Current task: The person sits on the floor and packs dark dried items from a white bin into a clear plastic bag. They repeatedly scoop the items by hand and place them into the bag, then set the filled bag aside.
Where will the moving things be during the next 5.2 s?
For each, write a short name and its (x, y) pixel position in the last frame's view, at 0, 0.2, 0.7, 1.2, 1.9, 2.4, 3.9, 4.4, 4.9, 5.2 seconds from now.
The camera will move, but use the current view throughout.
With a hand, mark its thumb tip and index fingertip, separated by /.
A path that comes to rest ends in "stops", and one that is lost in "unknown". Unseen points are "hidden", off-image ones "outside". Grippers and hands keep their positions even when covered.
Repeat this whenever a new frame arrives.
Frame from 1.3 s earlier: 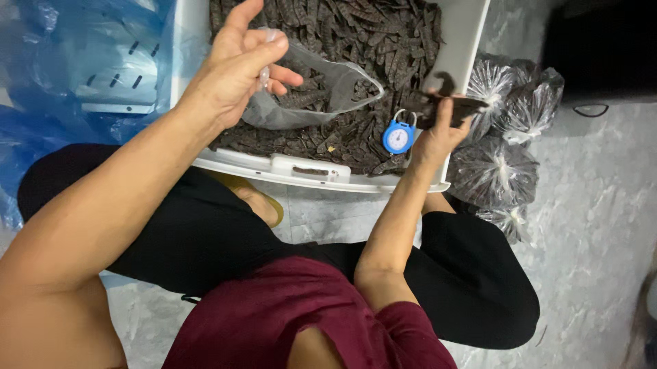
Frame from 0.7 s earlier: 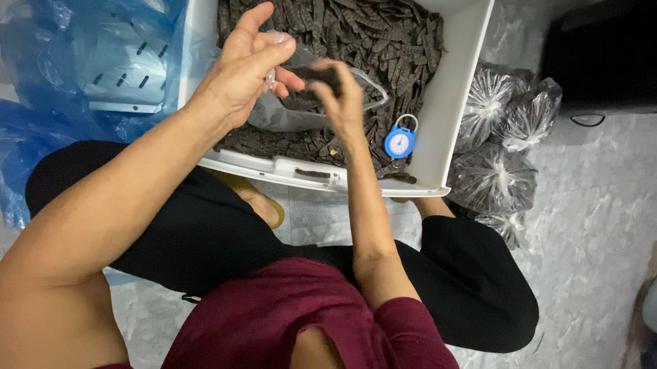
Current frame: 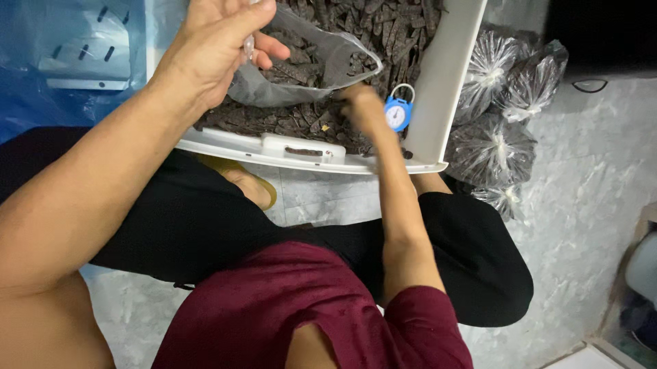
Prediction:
clear plastic bag: (300, 62) (301, 65) (298, 62) (299, 62) (302, 64) (301, 62) (284, 60) (304, 65) stops
handful of dark dried pods: hidden hidden hidden hidden hidden (368, 88) (337, 38) hidden hidden hidden
left hand: (268, 5)/outside (267, 5)/(269, 4) (265, 8)/outside (267, 7)/outside (269, 7)/(269, 5) (268, 7)/outside outside (271, 17)/(280, 13) stops
right hand: (341, 102)/(340, 86) (327, 109)/(314, 91) (316, 123)/(314, 111) (326, 77)/(326, 57) (324, 125)/(331, 108) (354, 80)/(363, 65) (323, 41)/(329, 24) (352, 116)/(347, 107) (347, 126)/(352, 116) (344, 141)/(347, 113)

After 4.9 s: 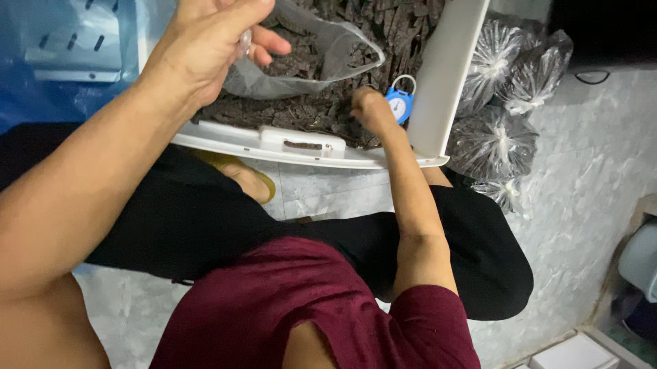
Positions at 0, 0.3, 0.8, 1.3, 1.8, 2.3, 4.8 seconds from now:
right hand: (346, 116)/(351, 106) (343, 131)/(346, 103) (338, 101)/(347, 79) (340, 89)/(348, 71) (314, 103)/(326, 77) (371, 60)/(373, 58) (316, 72)/(310, 62)

